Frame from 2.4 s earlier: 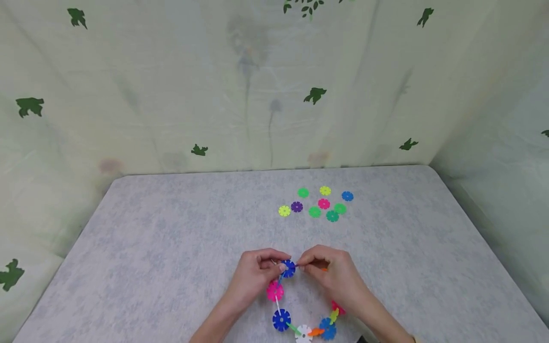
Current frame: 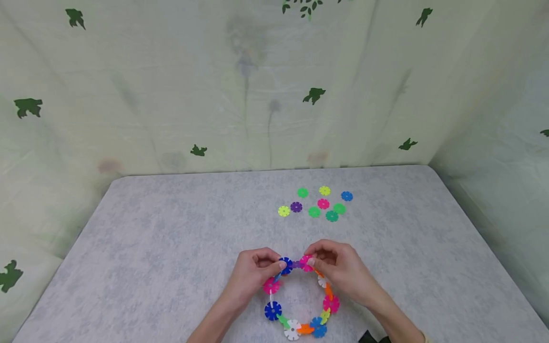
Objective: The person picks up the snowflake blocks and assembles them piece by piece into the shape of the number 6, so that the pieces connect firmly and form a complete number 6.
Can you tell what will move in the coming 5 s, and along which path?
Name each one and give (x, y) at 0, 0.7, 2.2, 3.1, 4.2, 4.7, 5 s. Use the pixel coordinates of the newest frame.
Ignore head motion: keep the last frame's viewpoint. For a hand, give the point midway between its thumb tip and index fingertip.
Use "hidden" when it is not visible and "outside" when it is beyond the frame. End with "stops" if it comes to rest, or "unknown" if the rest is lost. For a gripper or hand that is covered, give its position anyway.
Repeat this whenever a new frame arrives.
multicolored snowflake block ring assembly: (301, 296) (294, 284) (291, 280) (295, 288) stops
yellow snowflake block: (284, 211) (284, 211) (298, 221) (295, 250) (291, 254) stops
left hand: (278, 263) (276, 253) (274, 252) (278, 256) (275, 257) (273, 252) (273, 252)
right hand: (298, 258) (301, 231) (289, 220) (292, 246) (286, 250) (311, 226) (311, 212)

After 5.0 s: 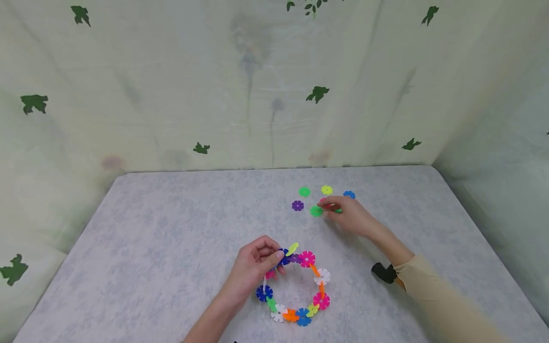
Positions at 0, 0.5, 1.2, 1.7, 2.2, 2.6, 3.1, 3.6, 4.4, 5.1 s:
light green snowflake block: (317, 211) (315, 213) (319, 228) (315, 241) (304, 250) (302, 247) stops
dark green snowflake block: (334, 215) (334, 215) (334, 215) (334, 215) (334, 215) (334, 215) (334, 215) (333, 215) (327, 227) (311, 236)
right hand: (313, 211) (307, 214) (312, 226) (307, 237) (297, 246) (293, 241) (319, 216) (324, 216) (320, 227) (307, 236)

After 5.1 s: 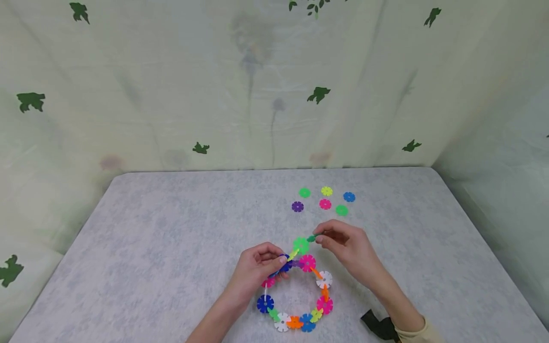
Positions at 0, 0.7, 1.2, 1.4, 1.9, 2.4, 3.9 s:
yellow snowflake block: (293, 254) (292, 258) (294, 260) (292, 259) (291, 256) (279, 264) (276, 265)
light green snowflake block: (300, 246) (300, 249) (301, 251) (301, 251) (297, 247) (285, 253) (282, 255)
dark green snowflake block: (312, 238) (310, 241) (309, 243) (309, 245) (305, 239) (291, 242) (287, 242)
right hand: (308, 238) (303, 240) (302, 241) (301, 243) (296, 236) (290, 232) (331, 218)

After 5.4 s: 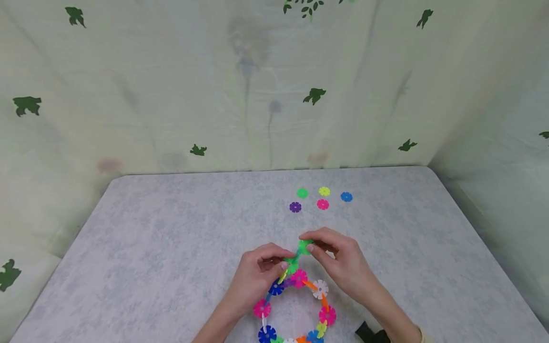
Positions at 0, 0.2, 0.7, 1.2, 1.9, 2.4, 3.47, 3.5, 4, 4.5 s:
light green snowflake block: (291, 266) (292, 268) (287, 263) (284, 260) (282, 259) (283, 260) (285, 261) (285, 261) (285, 263) (286, 266)
dark green snowflake block: (297, 256) (298, 258) (291, 252) (287, 250) (285, 248) (287, 250) (289, 250) (289, 250) (289, 251) (291, 255)
light green snowflake block: (305, 247) (304, 250) (297, 243) (293, 240) (290, 237) (291, 238) (294, 239) (294, 239) (294, 240) (295, 243)
pink snowflake block: (323, 204) (323, 204) (323, 204) (323, 204) (324, 206) (327, 220) (309, 236) stops
left hand: (285, 260) (285, 262) (280, 251) (276, 247) (274, 245) (276, 246) (278, 246) stops
right hand: (296, 244) (294, 247) (296, 238) (323, 209) (316, 207) (318, 217) (302, 234) stops

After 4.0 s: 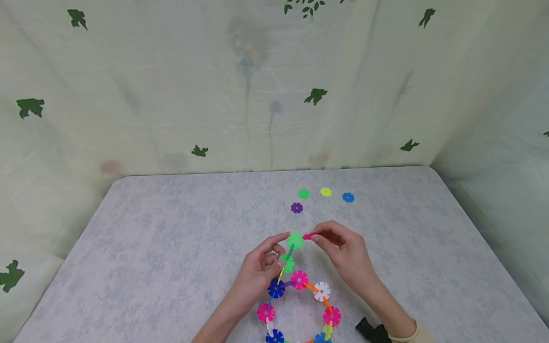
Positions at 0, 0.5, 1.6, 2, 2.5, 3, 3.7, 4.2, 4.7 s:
yellow snowflake block: (280, 276) (282, 279) (282, 280) (281, 281) (287, 279) (284, 278) (277, 285) (276, 289) (274, 292)
light green snowflake block: (287, 264) (288, 267) (288, 268) (287, 268) (294, 267) (289, 265) (281, 272) (280, 275) (280, 278)
dark green snowflake block: (291, 252) (292, 256) (292, 256) (292, 256) (298, 257) (292, 254) (285, 259) (284, 263) (284, 265)
light green snowflake block: (295, 241) (296, 244) (296, 245) (296, 246) (299, 247) (296, 243) (287, 247) (288, 250) (289, 252)
pink snowflake block: (309, 236) (307, 239) (307, 240) (306, 241) (305, 243) (310, 233) (302, 239) (300, 241) (300, 246)
right hand: (303, 236) (301, 238) (300, 239) (300, 241) (294, 245) (301, 232) (293, 241) (292, 243) (291, 247)

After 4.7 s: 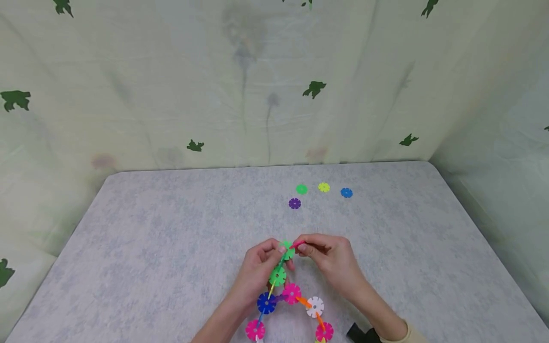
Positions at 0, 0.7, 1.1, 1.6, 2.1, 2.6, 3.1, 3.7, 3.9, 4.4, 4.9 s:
multicolored snowflake block ring assembly: (290, 315) (284, 304) (300, 297) (300, 298) (301, 301) (303, 303) (302, 304) (298, 309) (295, 311) stops
yellow snowflake block: (272, 290) (263, 274) (273, 274) (272, 277) (273, 281) (277, 284) (275, 288) (271, 295) (267, 302) stops
light green snowflake block: (277, 276) (268, 261) (272, 260) (271, 262) (274, 267) (277, 270) (277, 274) (272, 281) (268, 286) stops
dark green snowflake block: (281, 263) (270, 250) (272, 248) (271, 251) (276, 255) (279, 258) (279, 262) (274, 267) (270, 274) stops
light green snowflake block: (287, 250) (273, 237) (271, 237) (271, 240) (276, 243) (281, 247) (281, 250) (275, 254) (273, 263) stops
pink snowflake block: (298, 245) (283, 231) (279, 228) (278, 230) (287, 234) (291, 238) (292, 244) (286, 248) (283, 252) stops
blue snowflake block: (347, 192) (347, 192) (345, 192) (348, 196) (331, 221) (310, 233) (304, 240) (295, 242) (292, 248) stops
left hand: (279, 250) (266, 239) (263, 236) (267, 235) (274, 238) (278, 242) (278, 245) (280, 243) (278, 246) stops
right hand: (288, 245) (322, 214) (338, 190) (338, 196) (323, 218) (302, 230) (295, 235) (296, 230) (309, 213) (316, 185) (317, 189)

